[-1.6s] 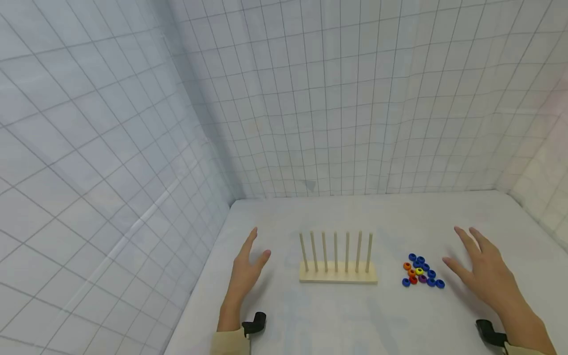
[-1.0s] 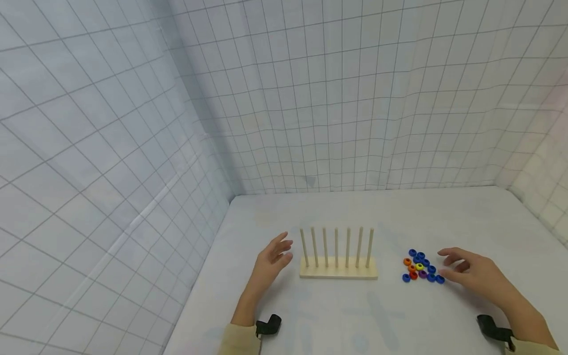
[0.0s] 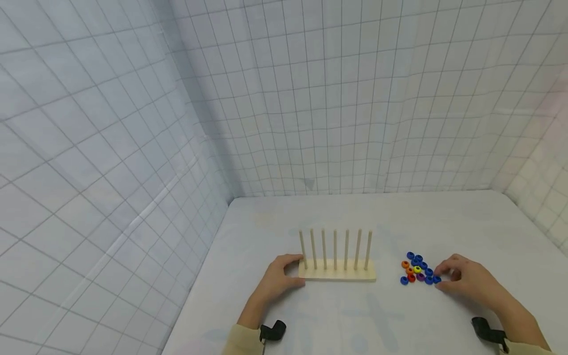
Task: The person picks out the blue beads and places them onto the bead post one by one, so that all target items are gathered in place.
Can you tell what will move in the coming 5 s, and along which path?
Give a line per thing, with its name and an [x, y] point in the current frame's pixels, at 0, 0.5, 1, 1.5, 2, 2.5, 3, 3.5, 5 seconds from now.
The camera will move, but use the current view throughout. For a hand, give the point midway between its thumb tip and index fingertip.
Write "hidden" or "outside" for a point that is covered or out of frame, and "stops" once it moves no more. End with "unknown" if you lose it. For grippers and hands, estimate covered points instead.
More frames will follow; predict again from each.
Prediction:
blue bead: [437, 279] [438, 278] [439, 274] [441, 270] [441, 267] [438, 262] [435, 256] [428, 249] [396, 233]
right hand: [425, 281] [425, 279] [427, 277] [429, 272] [429, 269] [426, 265] [422, 259] [416, 251] [386, 235]

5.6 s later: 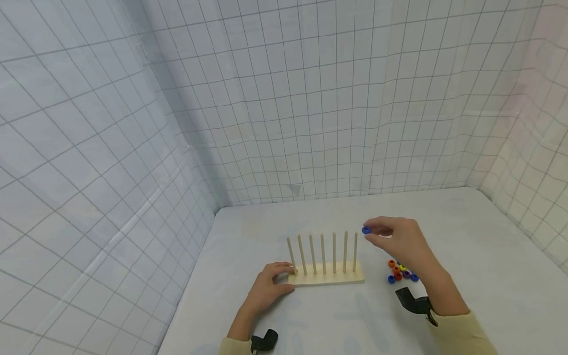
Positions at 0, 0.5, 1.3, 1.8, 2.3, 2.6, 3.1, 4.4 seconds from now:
blue bead: [367, 230] [359, 227] [357, 231] [356, 232] [356, 235] [356, 236] [356, 240] [355, 247]
right hand: [357, 232] [348, 231] [345, 233] [345, 234] [345, 236] [345, 237] [345, 241] [346, 249]

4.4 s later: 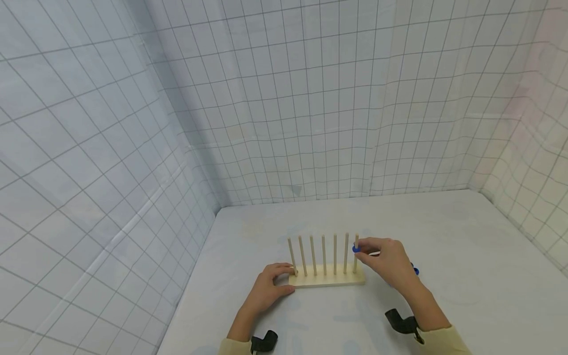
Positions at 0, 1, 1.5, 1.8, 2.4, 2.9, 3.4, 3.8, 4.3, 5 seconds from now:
blue bead: [356, 248] [356, 254] [355, 256] [356, 258] [356, 260] [356, 262] [355, 264] [355, 265] [355, 268] [355, 271]
right hand: [346, 250] [346, 255] [346, 257] [346, 258] [345, 260] [346, 263] [346, 264] stops

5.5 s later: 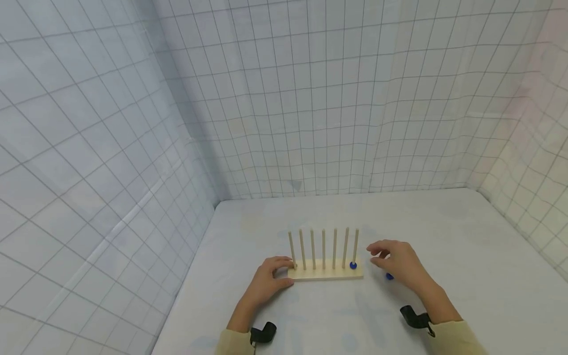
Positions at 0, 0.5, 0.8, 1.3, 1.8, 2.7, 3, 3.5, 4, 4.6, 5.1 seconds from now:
blue bead: [390, 276] [390, 276] [390, 276] [390, 276] [386, 274] [379, 259] [377, 255] [373, 246] [372, 240] [369, 229] [365, 225]
right hand: [361, 255] [371, 261] [374, 268] [376, 274] [374, 274] [367, 262] [363, 258] [360, 248] [358, 242] [355, 232] [352, 228]

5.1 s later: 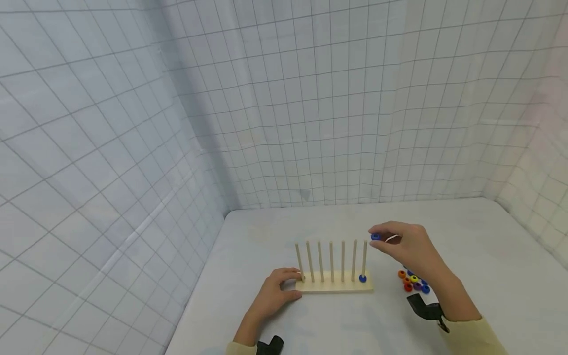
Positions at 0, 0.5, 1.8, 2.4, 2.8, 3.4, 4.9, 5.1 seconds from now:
blue bead: [375, 237] [368, 236] [365, 239] [365, 242] [365, 245] [364, 248] [363, 255] [363, 257]
right hand: [361, 239] [355, 238] [350, 243] [351, 245] [351, 247] [352, 250] [350, 257] [350, 259]

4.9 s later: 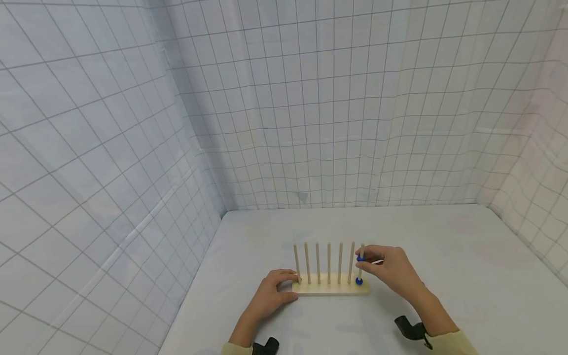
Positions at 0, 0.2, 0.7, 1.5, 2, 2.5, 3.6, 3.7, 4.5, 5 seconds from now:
blue bead: [360, 258] [360, 260] [360, 262] [359, 267] [360, 270] [360, 274] stops
right hand: [347, 260] [347, 262] [347, 264] [347, 269] [346, 273] [346, 277] [352, 276] [355, 274] [397, 274] [411, 288]

